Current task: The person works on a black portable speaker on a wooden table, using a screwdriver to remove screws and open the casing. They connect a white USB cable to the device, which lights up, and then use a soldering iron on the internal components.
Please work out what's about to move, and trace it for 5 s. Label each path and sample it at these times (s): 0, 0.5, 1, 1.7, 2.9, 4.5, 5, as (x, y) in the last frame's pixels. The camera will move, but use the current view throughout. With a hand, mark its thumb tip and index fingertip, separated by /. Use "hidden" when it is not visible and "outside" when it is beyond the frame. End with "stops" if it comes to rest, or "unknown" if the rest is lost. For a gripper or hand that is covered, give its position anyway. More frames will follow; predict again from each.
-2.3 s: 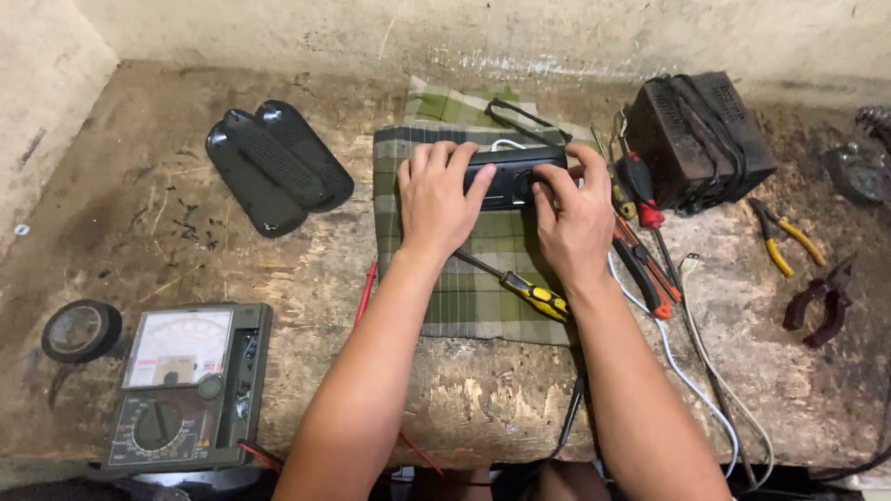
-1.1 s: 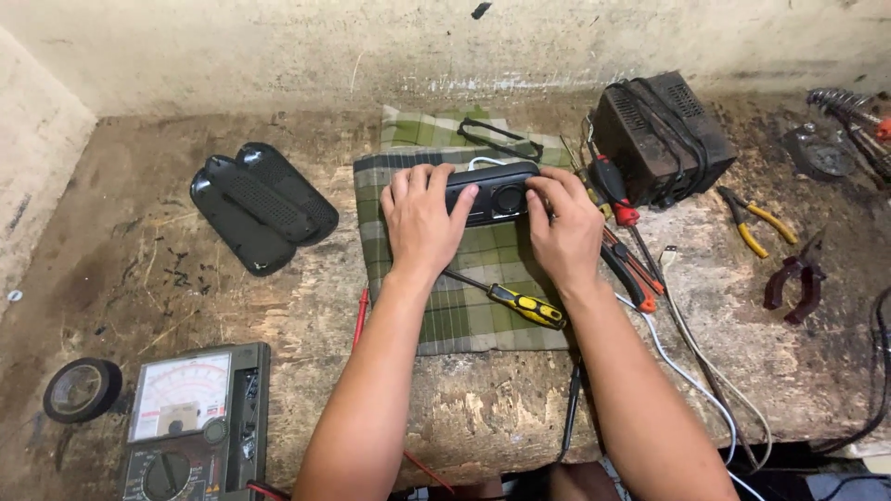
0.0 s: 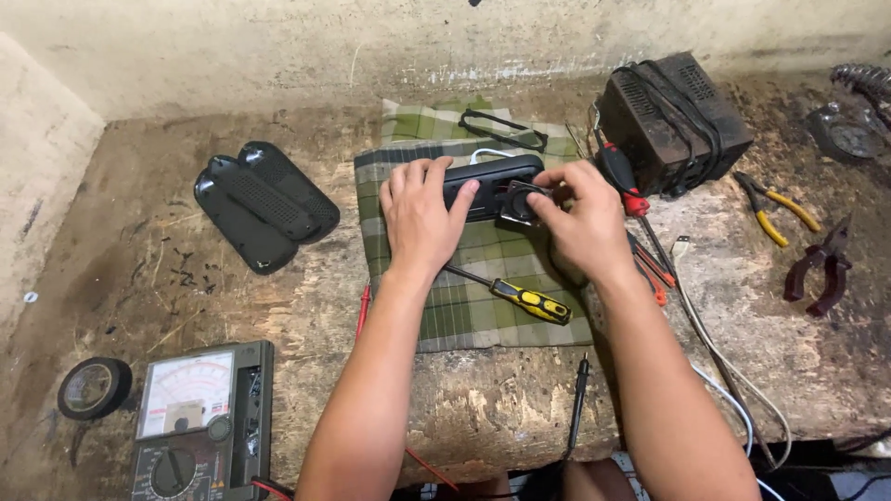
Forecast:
small square speaker driver: (522, 205) (507, 223) (512, 231) (525, 217) (510, 219) stops
left hand: (473, 185)/(451, 165) (485, 216)/(489, 214) (487, 231)/(500, 211) (493, 226)/(501, 204) (496, 207)/(497, 204) (500, 209)/(502, 205) (503, 204)/(502, 199)
right hand: (533, 197)/(539, 182) (520, 224)/(528, 210) (534, 227)/(516, 207) (518, 225)/(516, 207) (527, 231)/(525, 211) unknown

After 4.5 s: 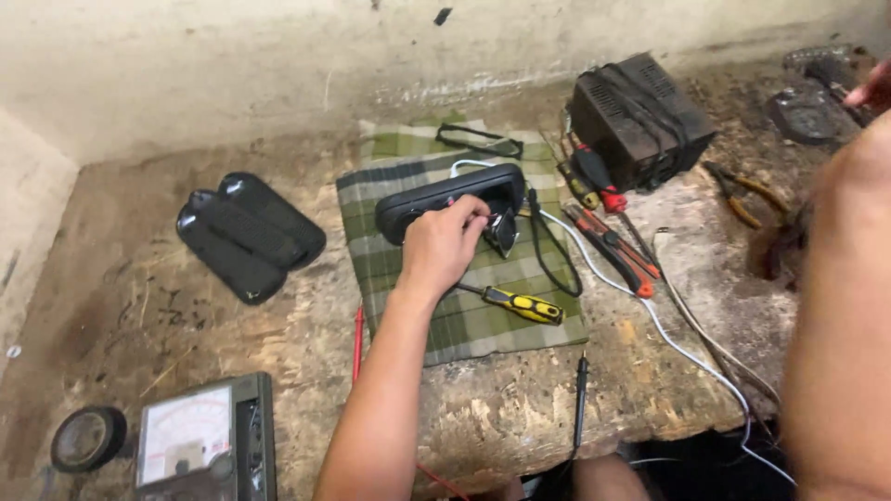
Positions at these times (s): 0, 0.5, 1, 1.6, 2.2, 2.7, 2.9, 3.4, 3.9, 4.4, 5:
orange-handled soldering iron: hidden (632, 167) (595, 179) (649, 156) (640, 151) (612, 167) (606, 169) (604, 169) (606, 169) stops
left hand: (483, 217)/(485, 213) (486, 212)/(484, 207) (485, 212)/(484, 207) (492, 236)/(488, 206) (461, 235)/(481, 215) (474, 236)/(486, 201) stops

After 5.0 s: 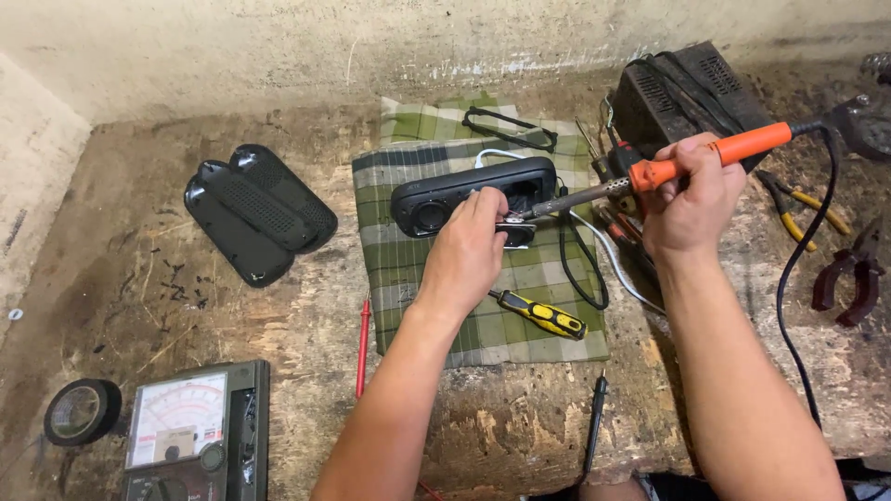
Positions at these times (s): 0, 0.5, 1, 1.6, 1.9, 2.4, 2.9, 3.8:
small square speaker driver: (517, 231) (516, 232) (517, 232) (521, 233) (523, 232) (532, 232) (567, 238) (587, 256)
orange-handled soldering iron: (657, 173) (656, 172) (646, 173) (649, 174) (652, 173) (671, 168) (814, 138) outside
left hand: (501, 238)/(503, 216) (502, 234)/(499, 215) (502, 234)/(501, 219) (502, 234)/(501, 223) (503, 235)/(503, 227) (502, 232)/(513, 236) (546, 247)/(563, 239) (540, 276)/(574, 270)
right hand: (684, 148)/(678, 159) (685, 148)/(677, 157) (672, 152)/(665, 160) (675, 151)/(670, 158) (679, 152)/(673, 157) (704, 143)/(695, 158) (872, 126)/(825, 129) outside

